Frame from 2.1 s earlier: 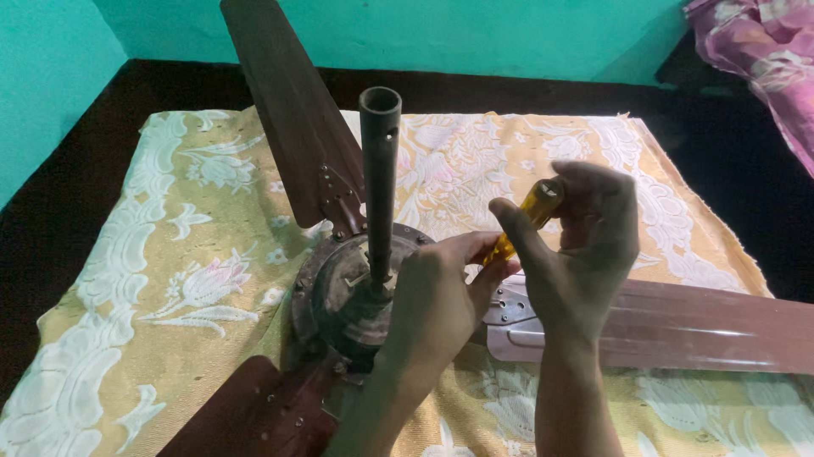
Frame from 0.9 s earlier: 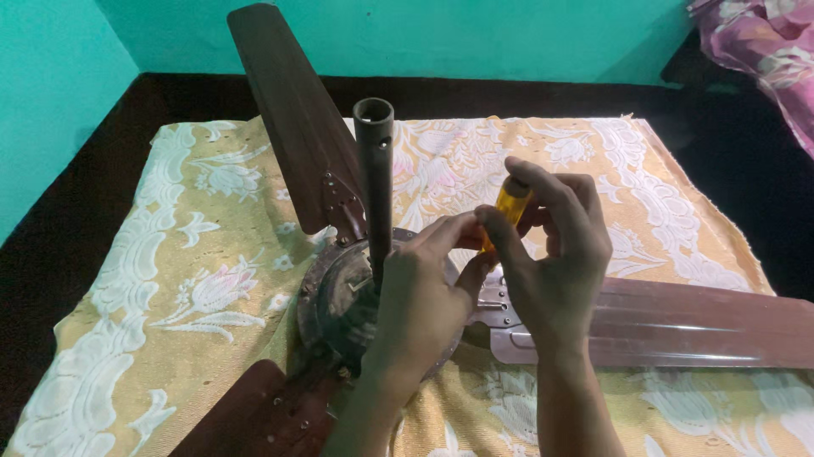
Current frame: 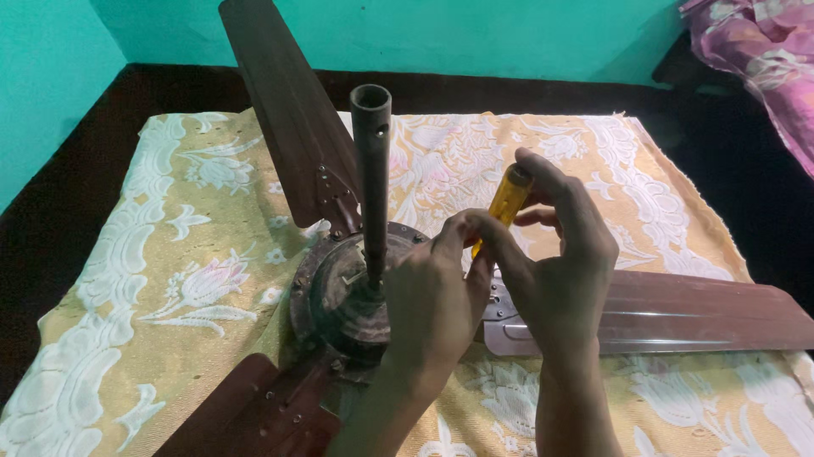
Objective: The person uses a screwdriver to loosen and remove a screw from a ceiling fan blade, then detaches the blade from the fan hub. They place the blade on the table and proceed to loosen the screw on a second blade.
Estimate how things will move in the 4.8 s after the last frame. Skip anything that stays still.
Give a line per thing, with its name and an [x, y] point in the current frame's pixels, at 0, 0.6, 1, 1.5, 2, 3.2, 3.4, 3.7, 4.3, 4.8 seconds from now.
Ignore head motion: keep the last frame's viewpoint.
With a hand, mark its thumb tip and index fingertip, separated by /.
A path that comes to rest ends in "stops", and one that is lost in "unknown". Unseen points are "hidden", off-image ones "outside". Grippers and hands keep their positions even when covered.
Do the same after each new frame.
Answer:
yellow-handled screwdriver: [502, 208] [495, 207] [503, 213] [484, 211] [492, 209] [503, 203] [492, 209] stops
left hand: [489, 246]/[474, 216] [489, 249]/[477, 209] [497, 253]/[486, 201] [483, 244]/[458, 220] [491, 249]/[482, 217] [481, 248]/[486, 207] [488, 253]/[484, 219] [482, 262]/[492, 225] [487, 256]/[493, 221] [489, 254]/[483, 225]
right hand: [480, 222]/[524, 165] [475, 226]/[511, 156] [493, 223]/[517, 156] [482, 220]/[534, 147] [483, 213]/[515, 151] [471, 227]/[521, 159] [486, 221]/[526, 155] [481, 218]/[521, 161] [496, 218]/[518, 159] [484, 216]/[542, 142]

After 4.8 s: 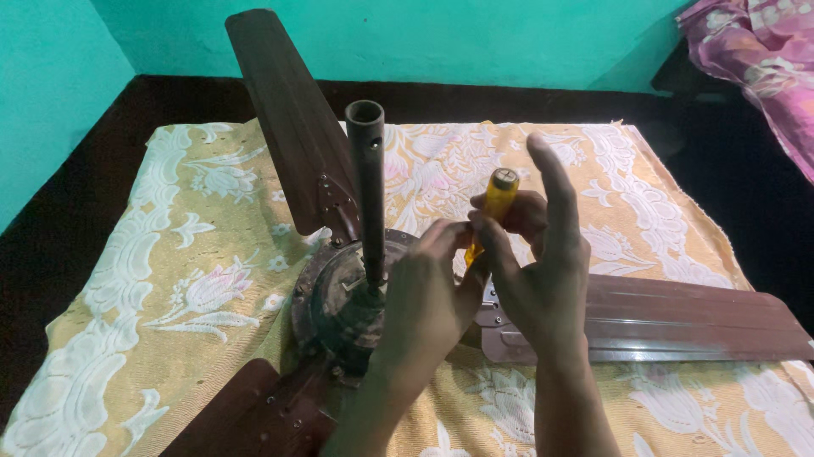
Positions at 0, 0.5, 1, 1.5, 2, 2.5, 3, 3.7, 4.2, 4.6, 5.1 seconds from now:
yellow-handled screwdriver: [492, 212] [495, 208] [484, 205] [505, 219] [521, 230] [518, 228] [515, 217] [516, 216] [503, 214] [505, 210] [489, 212]
left hand: [486, 257]/[480, 229] [495, 257]/[480, 232] [483, 253]/[483, 224] [488, 259]/[493, 233] [499, 270]/[510, 232] [497, 268]/[510, 231] [507, 261]/[496, 236] [495, 262]/[485, 236] [490, 262]/[479, 227] [490, 255]/[488, 223] [487, 266]/[482, 243]
right hand: [480, 220]/[534, 148] [491, 217]/[545, 148] [488, 221]/[520, 151] [480, 220]/[514, 163] [490, 224]/[531, 175] [486, 218]/[527, 173] [497, 225]/[537, 152] [493, 213]/[531, 153] [468, 237]/[526, 177] [492, 219]/[523, 157] [465, 231]/[508, 169]

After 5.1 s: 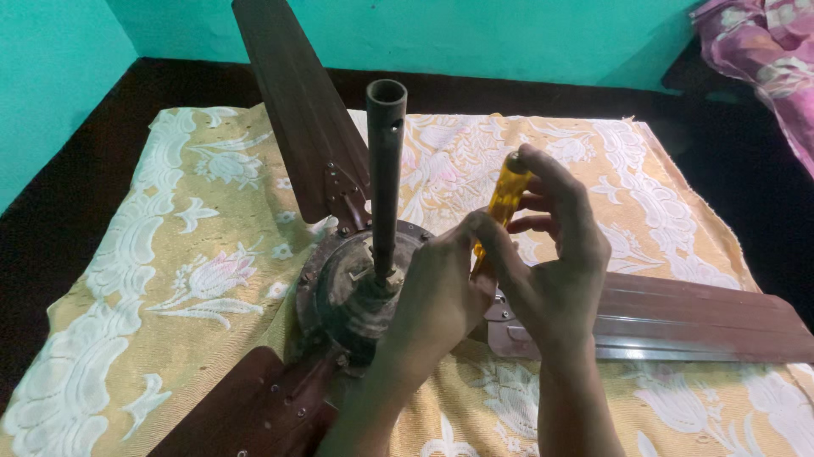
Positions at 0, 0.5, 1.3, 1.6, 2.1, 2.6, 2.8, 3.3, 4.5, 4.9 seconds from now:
yellow-handled screwdriver: [504, 201] [531, 210] [533, 204] [525, 194] [507, 192] [499, 189] [499, 193] [508, 193] [514, 200] [512, 200]
left hand: [498, 256]/[493, 233] [498, 257]/[516, 224] [508, 251]/[518, 218] [510, 240]/[512, 214] [516, 242]/[478, 225] [496, 237]/[483, 212] [502, 241]/[471, 219] [501, 248]/[484, 227] [514, 246]/[484, 221] [514, 247]/[482, 219]
right hand: [480, 219]/[529, 156] [498, 199]/[561, 177] [502, 197]/[560, 170] [522, 195]/[559, 132] [490, 205]/[542, 139] [503, 212]/[534, 127] [476, 209]/[527, 135] [485, 204]/[539, 132] [511, 212]/[541, 144] [507, 212]/[537, 143]

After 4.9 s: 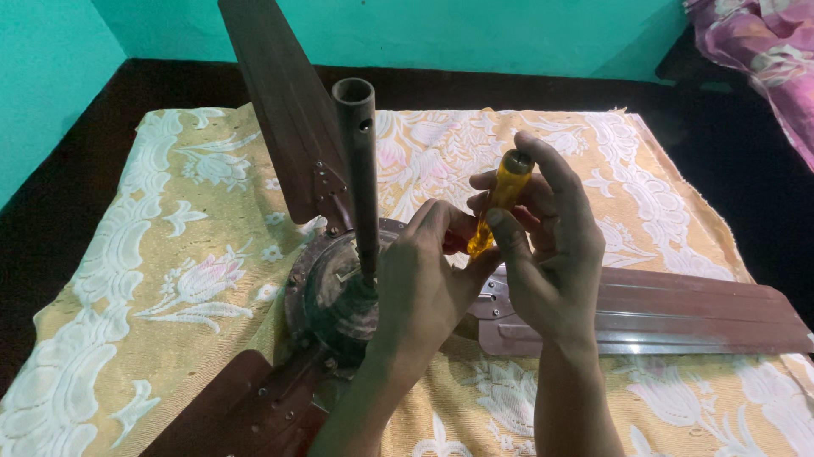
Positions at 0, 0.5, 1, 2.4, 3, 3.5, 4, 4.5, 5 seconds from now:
yellow-handled screwdriver: [501, 199] [499, 199] [500, 199] [483, 193] [456, 184] [470, 285] [447, 266] [409, 248] [440, 321]
left hand: [505, 246]/[471, 219] [502, 249]/[473, 221] [506, 247]/[471, 229] [481, 241]/[473, 210] [461, 227]/[442, 201] [468, 300]/[455, 263] [455, 280]/[442, 252] [429, 262]/[419, 237] [429, 325]/[428, 295]
right hand: [496, 212]/[525, 141] [492, 210]/[522, 140] [481, 213]/[522, 148] [474, 207]/[514, 137] [474, 263]/[469, 251] [480, 392]/[470, 382] [474, 278]/[465, 271] [462, 260]/[463, 263] [451, 291]/[436, 269]

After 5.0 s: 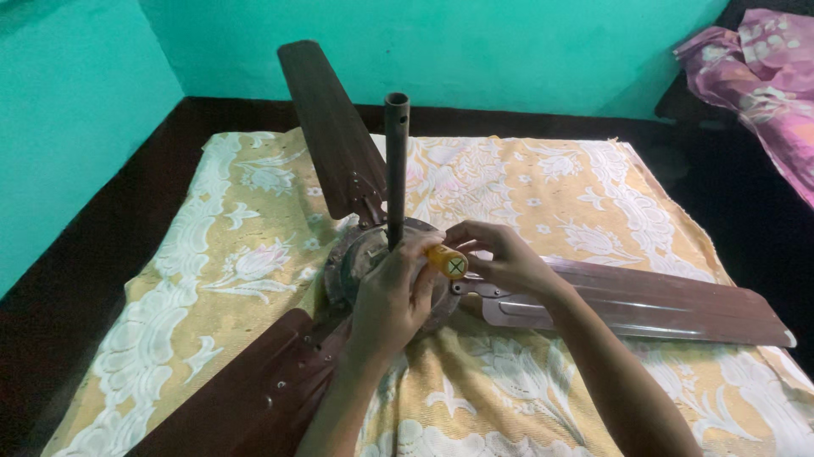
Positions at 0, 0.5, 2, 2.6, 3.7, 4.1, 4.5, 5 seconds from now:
yellow-handled screwdriver: [443, 260] [320, 221] [377, 227] [376, 227] [384, 229] [537, 235] [499, 250] [509, 246]
brown fan blade: [630, 301] [630, 301] [631, 303] [642, 306] [652, 300] [650, 289] [657, 316] [561, 317]
left hand: [435, 266]/[434, 239] [342, 253]/[322, 222] [416, 249]/[372, 235] [413, 249]/[378, 237] [427, 247]/[365, 231] [534, 267]/[522, 242] [517, 268]/[511, 263] [527, 265]/[514, 252]
right hand: [455, 261]/[444, 245] [420, 295]/[410, 248] [446, 257]/[448, 236] [508, 349]/[483, 266] [563, 260]/[593, 245] [568, 256]/[614, 234] [599, 225]/[629, 229] [587, 223]/[599, 231]

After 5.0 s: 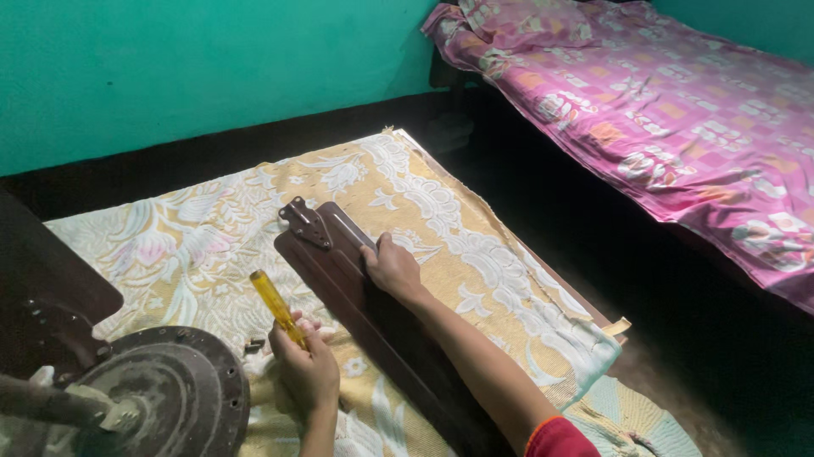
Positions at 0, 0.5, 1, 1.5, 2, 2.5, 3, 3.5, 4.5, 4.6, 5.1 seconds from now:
yellow-handled screwdriver: [279, 311] [283, 312] [281, 317] [281, 318] [278, 319] [280, 316] [291, 311] [298, 311] [386, 265] [387, 262] [394, 255]
brown fan blade: [394, 330] [415, 334] [412, 338] [410, 336] [405, 328] [402, 329] [402, 329] [398, 327] [406, 337] [408, 337] [403, 331]
left hand: [304, 324]/[290, 313] [303, 324]/[284, 315] [303, 330]/[292, 322] [308, 324]/[292, 322] [301, 324]/[291, 326] [306, 323]/[291, 327] [319, 324]/[299, 344] [325, 326]/[301, 338] [390, 287]/[351, 253] [389, 288]/[351, 254] [399, 294]/[367, 254]
right hand: [363, 245]/[381, 246] [305, 326]/[290, 287] [299, 328]/[292, 299] [300, 328]/[298, 299] [342, 317]/[341, 292] [343, 315]/[345, 291] [344, 314]/[349, 290] [340, 313]/[347, 288] [395, 289]/[392, 283] [393, 290]/[394, 282] [395, 283]/[399, 271]

